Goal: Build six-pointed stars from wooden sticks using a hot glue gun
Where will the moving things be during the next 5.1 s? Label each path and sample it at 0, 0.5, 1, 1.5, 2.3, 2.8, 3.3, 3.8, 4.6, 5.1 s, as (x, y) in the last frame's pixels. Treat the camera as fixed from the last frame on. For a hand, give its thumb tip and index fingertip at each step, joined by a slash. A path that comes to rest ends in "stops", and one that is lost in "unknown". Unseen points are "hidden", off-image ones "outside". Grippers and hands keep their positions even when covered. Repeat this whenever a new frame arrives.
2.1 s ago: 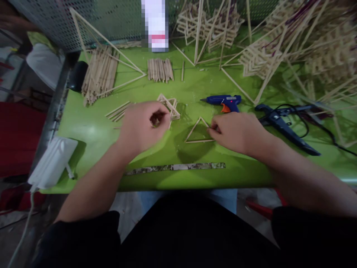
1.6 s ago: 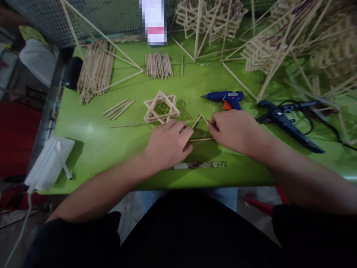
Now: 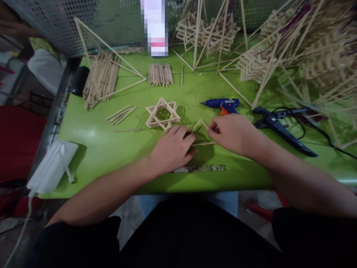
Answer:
small wooden stick triangle: (201, 136) (202, 134) (201, 135) (203, 133) (203, 135) (199, 141) (197, 139) (196, 137) (189, 129) (161, 109)
left hand: (193, 148)/(192, 139) (193, 147)/(195, 129) (195, 150)/(197, 138) (189, 153)/(202, 136) (195, 152)/(202, 137) (197, 155)/(206, 141) (193, 151)/(205, 137) (193, 148)/(202, 138) (187, 138)/(195, 127) (160, 107)/(166, 107)
right hand: (211, 128)/(214, 134) (212, 128)/(215, 132) (212, 127)/(216, 131) (213, 125)/(217, 128) (205, 129)/(215, 131) (198, 133)/(209, 134) (199, 133)/(206, 131) (200, 132)/(205, 129) (212, 102)/(198, 116) (164, 65)/(165, 88)

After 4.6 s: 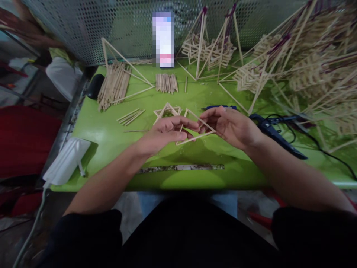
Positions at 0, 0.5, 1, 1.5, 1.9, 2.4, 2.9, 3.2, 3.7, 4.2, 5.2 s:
small six-pointed wooden stick star: (167, 113) (167, 113) (167, 113) (167, 113) (167, 113) (167, 113) (167, 113) (167, 113) (168, 117) (176, 114) (169, 95)
small wooden stick triangle: (193, 129) (170, 111) (169, 110) (165, 113) (165, 116) (164, 117) (166, 117) (167, 116) (169, 116) (175, 112) (170, 93)
left hand: (191, 136)/(198, 127) (169, 109)/(173, 110) (170, 112)/(171, 112) (152, 110)/(146, 118) (149, 119)/(149, 125) (143, 106)/(145, 108) (151, 108)/(155, 103) (158, 131)/(161, 97) (161, 127)/(160, 93) (168, 126)/(163, 87) (163, 116)/(146, 75)
right hand: (213, 106)/(201, 118) (174, 76)/(173, 94) (157, 88)/(165, 101) (163, 87)/(167, 98) (174, 103)/(176, 106) (171, 116)/(165, 119) (176, 115)/(173, 120) (184, 115)/(177, 118) (203, 122)/(200, 122) (197, 115)/(199, 125) (263, 109)/(262, 109)

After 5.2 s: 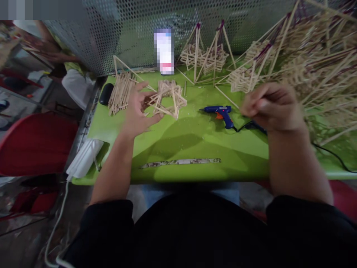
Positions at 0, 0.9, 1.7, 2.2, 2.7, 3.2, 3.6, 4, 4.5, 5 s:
small six-pointed wooden stick star: (168, 100) (175, 107) (173, 105) (191, 125) (196, 136) stops
small wooden stick triangle: (170, 98) (175, 105) (173, 103) (189, 126) (194, 137) (195, 138) (196, 137) (196, 137) stops
left hand: (164, 117)/(149, 85) (172, 119)/(162, 94) (168, 117)/(160, 93) (183, 136)/(184, 109) (185, 151)/(193, 116) (185, 132)/(181, 137) (185, 135)/(182, 138) (186, 133)/(184, 136) (182, 127)/(183, 132) (183, 132)/(182, 136)
right hand: (244, 108)/(246, 108) (201, 121)/(201, 128) (256, 108)/(248, 113) (213, 115)/(214, 119) (204, 123)/(203, 124) (201, 122)/(207, 125) (204, 121)/(207, 125) (199, 124)/(204, 130) (200, 120)/(206, 125) (200, 122)/(206, 127)

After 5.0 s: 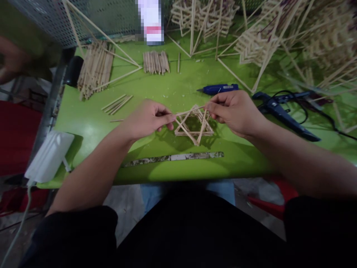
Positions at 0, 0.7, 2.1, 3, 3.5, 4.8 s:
small wooden stick triangle: (194, 122) (195, 123) (195, 118) (198, 109) (204, 92) (202, 97)
left hand: (175, 119)/(174, 124) (177, 120)/(174, 124) (174, 112)/(170, 118) (182, 107)/(178, 114) (203, 126)/(194, 128) (194, 127)/(188, 137)
right hand: (197, 105)/(205, 112) (201, 105)/(213, 117) (210, 96)/(210, 101) (215, 89)/(218, 101) (235, 80)/(229, 97) (236, 87)/(231, 105)

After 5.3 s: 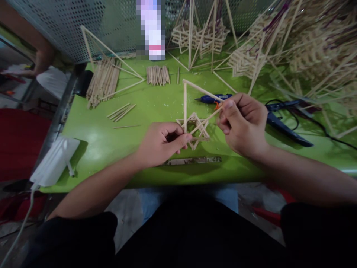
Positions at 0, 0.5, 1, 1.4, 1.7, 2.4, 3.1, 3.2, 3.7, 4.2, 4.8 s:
small wooden stick triangle: (199, 106) (197, 100) (199, 100) (204, 107) (206, 113) (189, 93) (193, 98) (194, 99) (199, 98) (200, 94) (206, 91)
left hand: (196, 138)/(186, 146) (189, 132)/(182, 142) (186, 131)/(179, 141) (186, 131)/(178, 140) (188, 133)/(180, 141) (185, 124)/(180, 134) (187, 127)/(182, 135) (188, 128)/(183, 136) (192, 129)/(184, 136) (182, 123)/(181, 124) (183, 122)/(181, 125)
right hand: (224, 98)/(221, 112) (219, 96)/(218, 106) (215, 96)/(215, 109) (214, 99)/(212, 109) (216, 98)/(212, 108) (214, 97)/(214, 103) (219, 97)/(214, 95) (218, 97)/(216, 100) (221, 94)/(220, 103) (227, 96)/(226, 104) (234, 92)/(231, 105)

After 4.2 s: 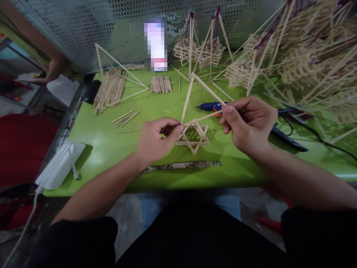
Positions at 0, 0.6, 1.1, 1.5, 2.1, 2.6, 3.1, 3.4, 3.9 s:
small wooden stick triangle: (200, 103) (206, 100) (197, 111) (198, 113) (201, 104) (200, 102) (198, 104) (199, 110) (200, 123)
left hand: (184, 128)/(183, 129) (185, 128)/(183, 130) (185, 130)/(184, 129) (186, 132)/(182, 139) (191, 133)/(184, 136) (190, 128)/(182, 132) (186, 125)/(182, 127) (177, 121)/(178, 122) (182, 126)/(183, 127)
right hand: (224, 105)/(223, 112) (230, 102)/(228, 113) (218, 122)/(219, 120) (219, 119)/(221, 119) (224, 106)/(223, 113) (222, 104)/(221, 110) (219, 107)/(220, 114) (202, 129)/(210, 127) (217, 107)/(213, 112)

